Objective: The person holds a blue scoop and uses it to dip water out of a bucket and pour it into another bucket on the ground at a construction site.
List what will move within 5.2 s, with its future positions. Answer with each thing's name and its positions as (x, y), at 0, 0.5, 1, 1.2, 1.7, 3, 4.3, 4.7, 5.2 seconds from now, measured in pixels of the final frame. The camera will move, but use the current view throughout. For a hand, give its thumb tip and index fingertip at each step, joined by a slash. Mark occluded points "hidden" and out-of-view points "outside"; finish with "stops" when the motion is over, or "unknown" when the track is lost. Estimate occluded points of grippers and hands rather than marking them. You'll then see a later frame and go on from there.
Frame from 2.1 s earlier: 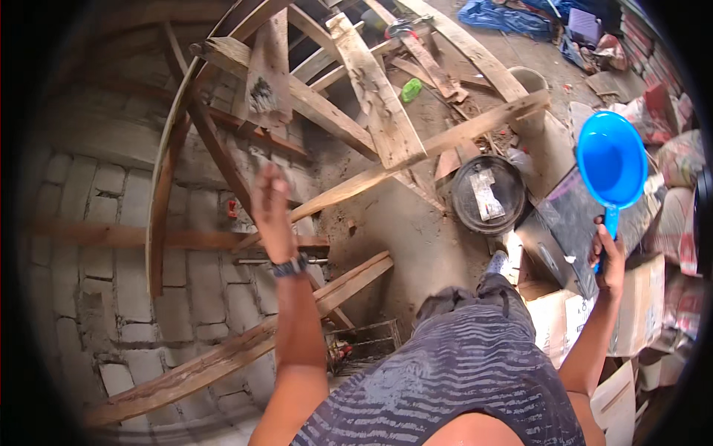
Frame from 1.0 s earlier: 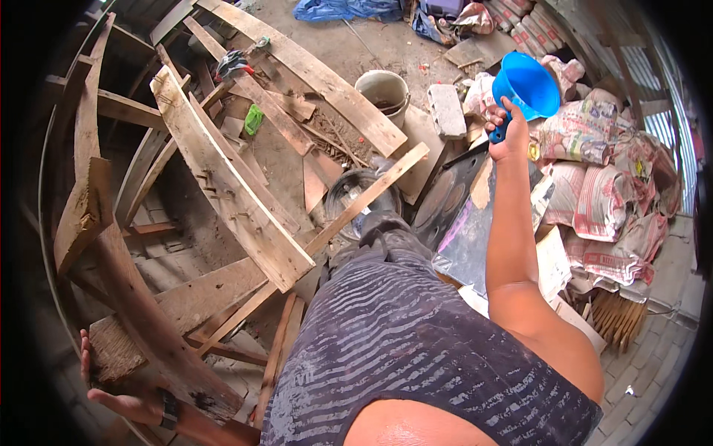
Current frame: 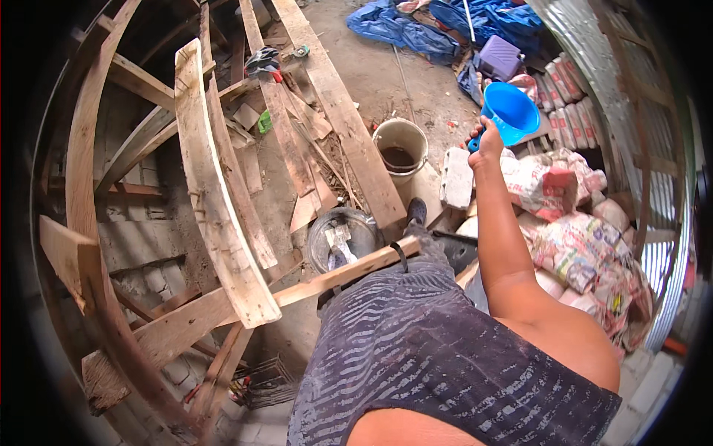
blue plastic scoop: (509, 114) (487, 147) (445, 228) (481, 204) (502, 238) (459, 345) (449, 250) (433, 201) (319, 169)
left hand: (119, 410)/(89, 374) (139, 373)/(113, 343) (241, 199)/(227, 161) (275, 209)/(263, 179) (331, 288)/(325, 284) (268, 370)/(266, 374) (279, 240)/(272, 231) (278, 293)/(272, 291) (348, 186)/(370, 196)
right hand: (484, 118)/(482, 123) (474, 166)/(474, 171) (459, 246)/(465, 252) (480, 231)/(483, 236) (495, 269)/(497, 269) (459, 360)/(458, 366) (447, 273)/(449, 279) (432, 228)/(436, 234) (355, 227)/(356, 225)

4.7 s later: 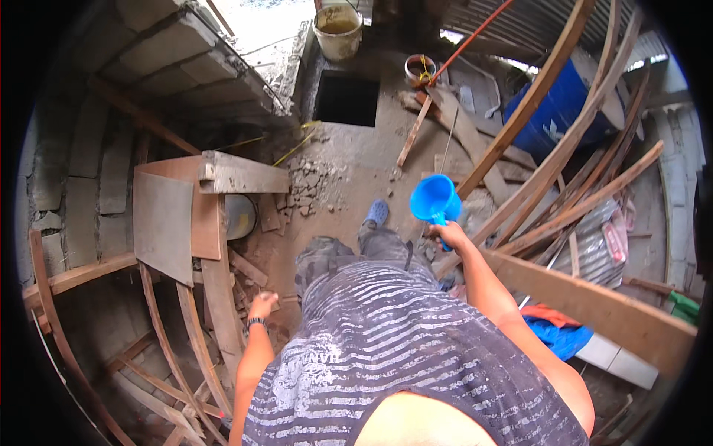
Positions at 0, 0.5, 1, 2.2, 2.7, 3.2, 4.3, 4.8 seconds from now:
blue plastic scoop: (436, 201) (322, 168) (311, 186) (267, 156) (234, 83) (234, 49) (187, 60) (216, 34)
left hand: (279, 291)/(274, 289) (350, 185)/(372, 195) (319, 219)/(309, 232) (288, 171)/(292, 190) (255, 101)/(255, 114) (235, 63)/(229, 75) (176, 77)/(170, 85) (203, 51)/(197, 56)
right hand: (434, 228)/(438, 234) (357, 226)/(358, 224) (475, 225)/(476, 226) (434, 44)/(439, 57) (450, 56)/(451, 69) (486, 109)/(483, 115) (471, 98)/(473, 106) (471, 111)/(478, 118)

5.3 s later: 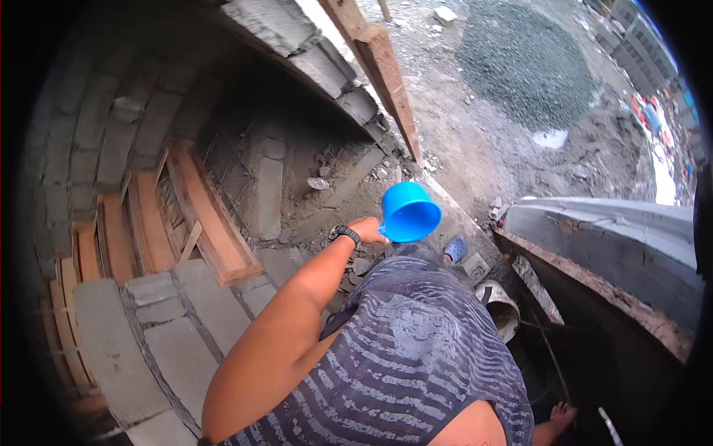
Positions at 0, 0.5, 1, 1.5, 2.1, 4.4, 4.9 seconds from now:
blue plastic scoop: (409, 213) (345, 193) (380, 221) (354, 230) (373, 220) (394, 54) (371, 41)
dirty white bucket with wire handle: (498, 311) (498, 311) (487, 304) (490, 306) (493, 305) (529, 192) (502, 102)
left hand: (385, 241)/(374, 235) (331, 219)/(320, 219) (355, 246)/(343, 240) (336, 255)/(325, 247) (347, 242)/(336, 233) (396, 51)/(388, 55) (372, 48)/(367, 53)
right hand: (572, 405)/(565, 404) (521, 340)/(517, 344) (508, 300)/(504, 309) (512, 315)/(505, 315) (511, 334)/(505, 332) (531, 220)/(522, 221) (521, 106)/(516, 109)

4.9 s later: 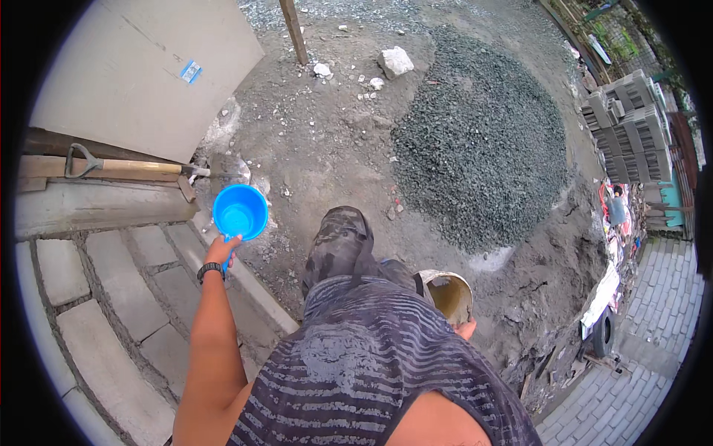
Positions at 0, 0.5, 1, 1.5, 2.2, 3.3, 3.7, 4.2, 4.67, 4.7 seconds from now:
blue plastic scoop: (239, 214) (236, 132) (289, 25) outside outside outside outside outside outside outside
dirty white bucket with wire handle: (446, 298) (430, 154) (381, 19) outside outside (420, 22) stops
left hand: (238, 240)/(233, 246) (230, 144)/(222, 155) (278, 27)/(266, 34) outside outside outside outside outside outside outside
right hand: (470, 314)/(461, 314) (462, 135)/(456, 137) outside outside outside (430, 19)/(425, 22) outside outside outside outside

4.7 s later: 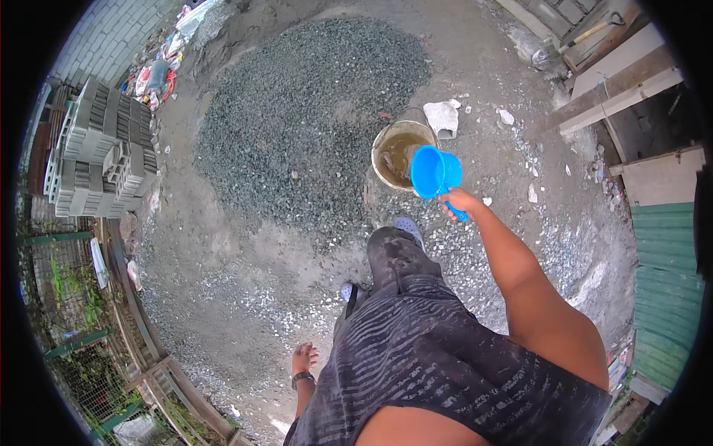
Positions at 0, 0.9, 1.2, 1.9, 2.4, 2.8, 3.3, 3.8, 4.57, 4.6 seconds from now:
blue plastic scoop: (436, 174) (407, 166) (401, 155) (419, 243) (427, 125) (431, 72) (392, 301) (403, 64) (424, 253) (431, 251)
left hand: (308, 345)/(309, 345) (220, 263)/(219, 263) (234, 234)/(233, 230) (236, 177)/(238, 179) (209, 236)/(213, 239) (218, 257)/(220, 257) (207, 198)/(212, 200) (217, 243)/(221, 246) (204, 227)/(209, 229) (205, 226)/(210, 228)
right hand: (437, 197)/(438, 202) (400, 182)/(403, 184) (401, 169)/(399, 177) (399, 270)/(398, 264) (425, 137)/(424, 139) (440, 104)/(434, 97) (388, 298)/(386, 299) (391, 77)/(392, 79) (414, 231)/(414, 231) (417, 229)/(416, 228)

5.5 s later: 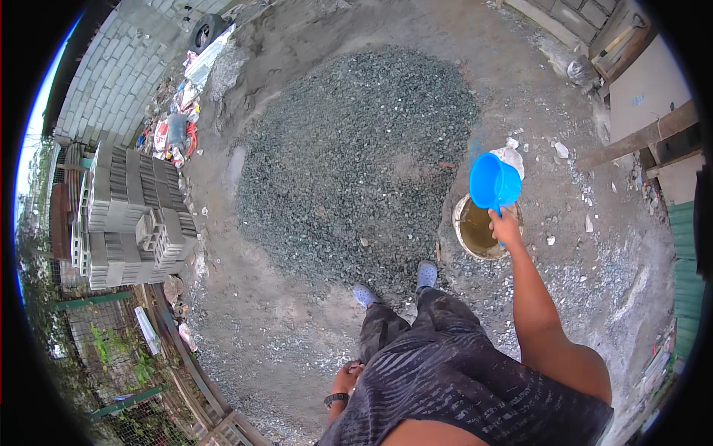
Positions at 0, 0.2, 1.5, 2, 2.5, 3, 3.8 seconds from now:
blue plastic scoop: (494, 184) (499, 225) (524, 325) (510, 145) (540, 105) (524, 335) (461, 63)
left hand: (361, 365)/(357, 363) (335, 364)/(334, 361) (333, 266)/(333, 264) (296, 317)/(298, 318) (317, 328)/(319, 329) (293, 277)/(297, 278) (310, 341)/(313, 342)
right hand: (494, 210)/(496, 214) (491, 242)/(494, 243) (516, 355)/(514, 356) (514, 164)/(517, 167) (560, 144)/(554, 146) (516, 333)/(514, 334) (499, 98)/(488, 95)

